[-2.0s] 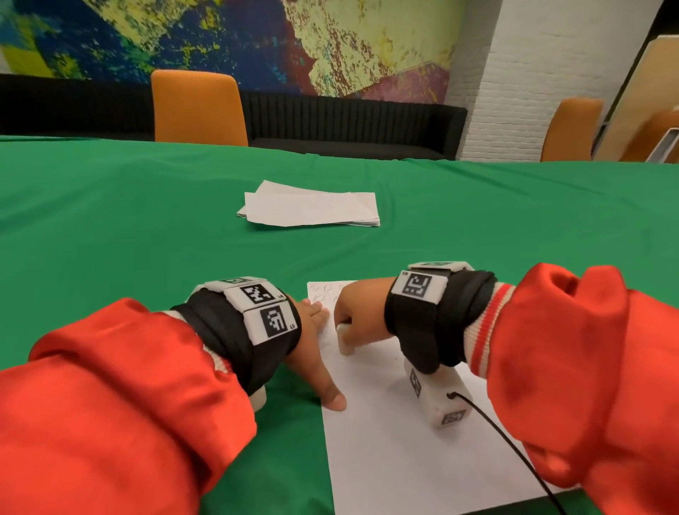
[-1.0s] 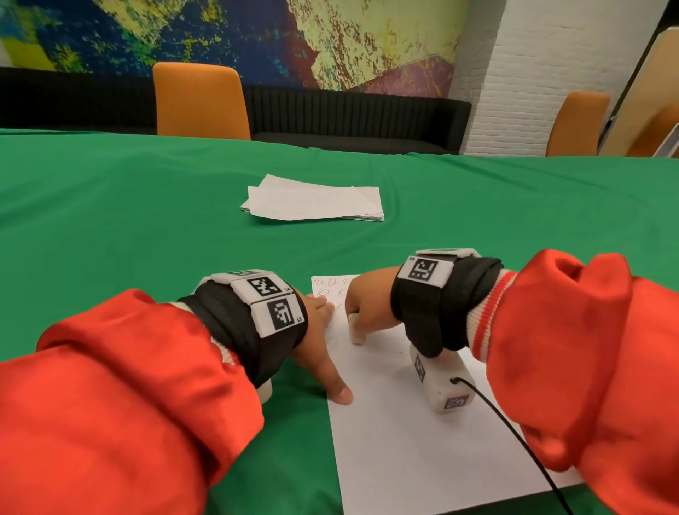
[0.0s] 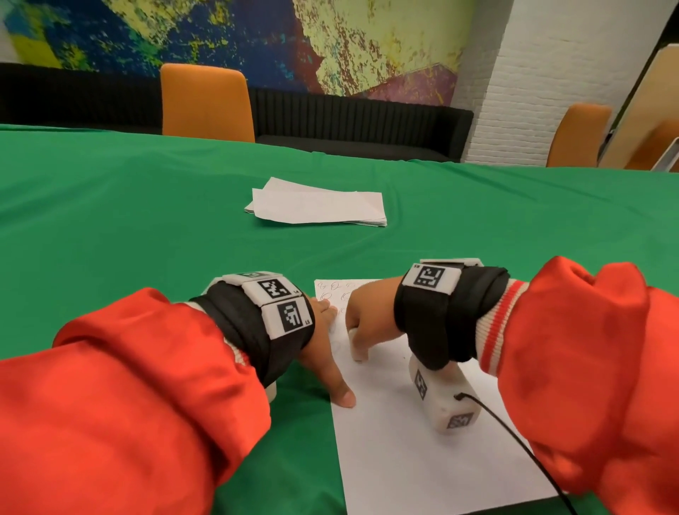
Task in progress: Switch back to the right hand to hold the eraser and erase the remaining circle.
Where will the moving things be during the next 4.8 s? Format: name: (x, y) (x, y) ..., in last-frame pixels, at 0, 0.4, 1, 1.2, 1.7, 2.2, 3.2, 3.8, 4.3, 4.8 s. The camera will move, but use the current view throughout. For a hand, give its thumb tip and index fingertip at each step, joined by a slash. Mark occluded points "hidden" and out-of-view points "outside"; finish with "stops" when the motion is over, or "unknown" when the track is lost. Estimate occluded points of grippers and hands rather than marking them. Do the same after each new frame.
white eraser: (355, 346) (356, 345) (351, 349) (360, 330) (361, 331) (345, 329) (354, 333) (349, 333) (343, 337) (340, 332)
left hand: (351, 394)/(334, 304) (351, 394)/(336, 304) (354, 397)/(339, 314) (353, 390)/(333, 309) (330, 357)/(334, 307) (333, 356)/(331, 313) (333, 356)/(330, 312) (332, 355)/(328, 314) (332, 358)/(328, 314) (334, 364)/(323, 296)
right hand: (348, 351)/(356, 336) (347, 349)/(353, 332) (344, 354)/(348, 343) (352, 332)/(361, 328) (357, 322)/(354, 329) (341, 320)/(330, 322) (351, 328)/(361, 334) (346, 325)/(352, 335) (339, 329)/(346, 337) (336, 330)/(338, 331)

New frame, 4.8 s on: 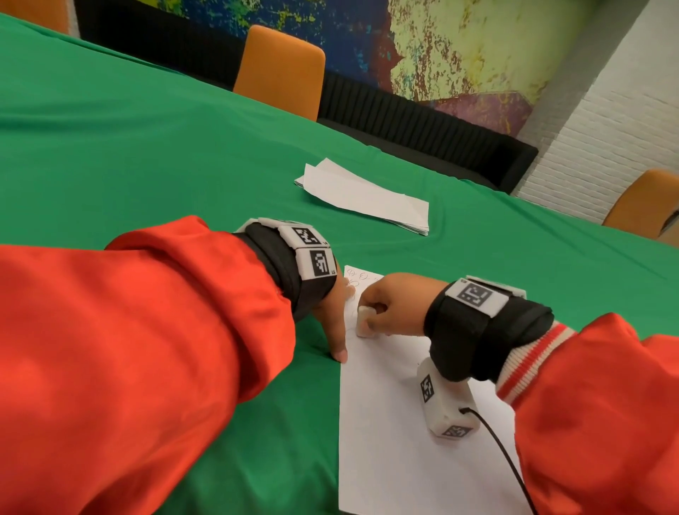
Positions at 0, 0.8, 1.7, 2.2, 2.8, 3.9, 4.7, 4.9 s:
white eraser: (364, 322) (359, 315) (385, 314) (364, 326) (364, 332) (384, 337) (393, 332) (393, 337)
left hand: (348, 351)/(352, 283) (353, 346)/(369, 298) (363, 357)/(369, 289) (364, 364)/(378, 298) (362, 365)/(377, 298) (361, 364)/(364, 288) stops
right hand: (360, 319)/(361, 321) (358, 316)/(361, 324) (385, 310)/(381, 319) (365, 321)/(368, 328) (364, 330)/(369, 337) (386, 333)/(380, 336) (396, 327)/(387, 333) (396, 331)/(388, 338)

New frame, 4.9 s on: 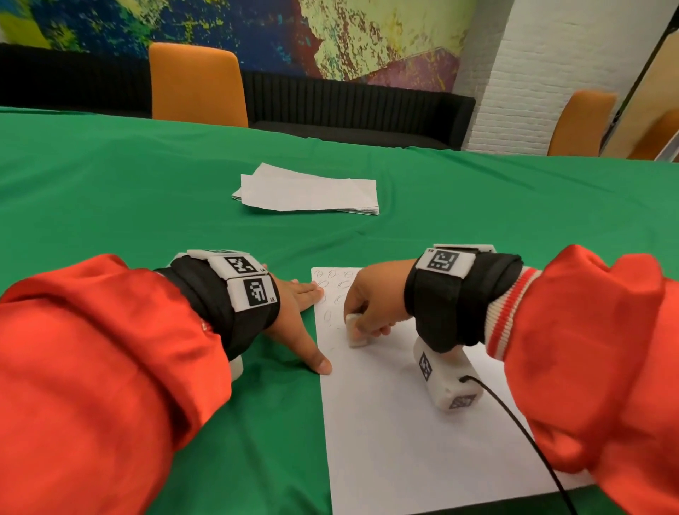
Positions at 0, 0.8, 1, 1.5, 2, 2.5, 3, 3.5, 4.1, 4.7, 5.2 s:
white eraser: (354, 330) (377, 337) (365, 345) (354, 361) (362, 349) (367, 368) (398, 320) (424, 307) (411, 292) (398, 305) (400, 304)
left hand: (329, 367)/(320, 285) (343, 370)/(348, 313) (339, 370)/(351, 311) (338, 378)/(347, 321) (337, 374)/(346, 314) (338, 377)/(349, 310) (339, 374)/(349, 305) (385, 334)/(378, 283) (400, 341)/(388, 275) (401, 341)/(382, 284) (402, 339)/(381, 283)
right hand: (355, 324)/(351, 332) (374, 327)/(368, 329) (358, 334)/(355, 336) (347, 353)/(343, 354) (354, 345)/(351, 344) (359, 365)/(356, 364) (397, 316)/(391, 322) (426, 302)/(432, 312) (412, 280)/(405, 286) (398, 290)/(392, 296) (397, 290)/(395, 294)

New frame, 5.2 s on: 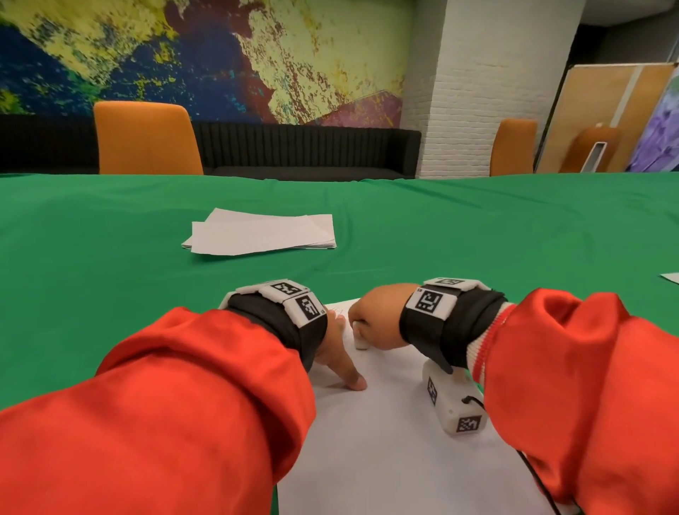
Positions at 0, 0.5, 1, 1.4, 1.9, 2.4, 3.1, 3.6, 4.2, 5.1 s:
white eraser: (359, 339) (361, 339) (388, 326) (425, 332) (426, 330) (433, 319) (430, 325) (412, 355) (388, 358) (404, 362)
white paper sheet with pencil circles: (369, 393) (369, 393) (369, 393) (369, 393) (371, 393) (404, 423) (399, 452) (396, 451) (385, 460) (415, 480)
left hand: (364, 377)/(340, 318) (362, 379)/(341, 314) (364, 384)/(338, 333) (331, 322)/(339, 304) (318, 334)/(312, 300) (309, 329)/(308, 325) (200, 399)/(195, 393) (295, 348)/(275, 322) (259, 370)/(242, 355) (283, 410)/(258, 377)
right hand: (353, 325)/(354, 328) (358, 325)/(357, 331) (385, 313)/(381, 322) (419, 323)/(419, 330) (419, 319)/(428, 326) (429, 309)/(435, 316) (426, 314)/(424, 322) (411, 336)/(408, 349) (386, 343)/(379, 355) (401, 348)/(398, 360)

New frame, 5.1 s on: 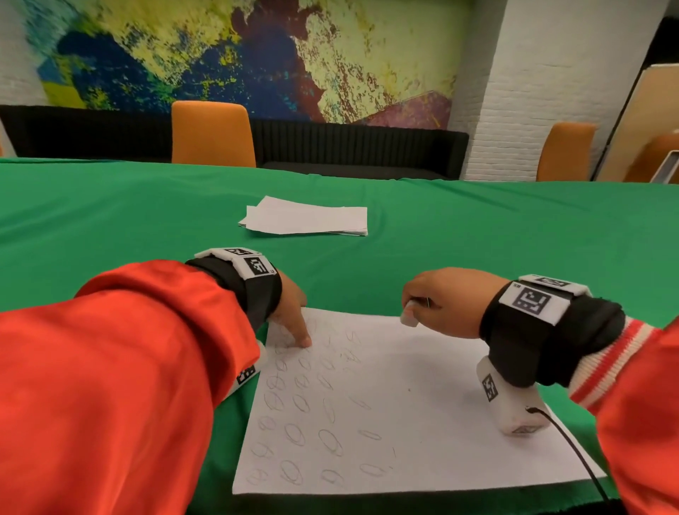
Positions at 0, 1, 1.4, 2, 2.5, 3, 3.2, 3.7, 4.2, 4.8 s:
white eraser: (408, 314) (407, 343) (387, 348) (390, 344) (393, 353) (397, 365) (403, 350) (405, 357) (400, 370) (402, 369)
white paper sheet with pencil circles: (404, 390) (426, 363) stops
left hand: (312, 342)/(294, 320) (365, 358)/(374, 306) unknown
right hand: (407, 302)/(405, 313) (401, 328)/(395, 339) (380, 338)/(387, 344) (384, 340)/(383, 350) (392, 348)/(390, 356) (395, 357)/(395, 366) (398, 347)/(398, 356) (401, 353)/(401, 362) (396, 363)/(397, 372) (395, 366)/(402, 374)

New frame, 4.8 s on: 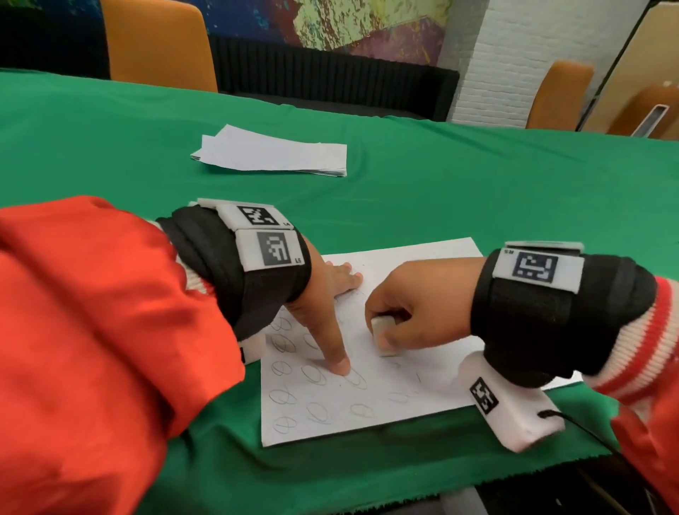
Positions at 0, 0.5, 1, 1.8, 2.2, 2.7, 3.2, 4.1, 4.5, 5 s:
white eraser: (383, 336) (386, 340) (392, 362) (408, 301) (411, 303) (399, 329) (396, 335) (415, 328) (411, 344) (417, 315)
left hand: (345, 366)/(361, 268) (344, 365)/(358, 268) (344, 365)/(359, 267) (349, 359)/(363, 266) (371, 334)/(384, 255) (371, 344)/(384, 262) stops
right hand: (375, 332)/(383, 341) (377, 335)/(381, 344) (382, 356)/(396, 364) (398, 293)/(401, 302) (409, 299)/(404, 309) (391, 321)/(391, 329) (389, 325)/(393, 335) (408, 324)/(408, 333) (403, 338)/(407, 347) (414, 305)/(417, 319)

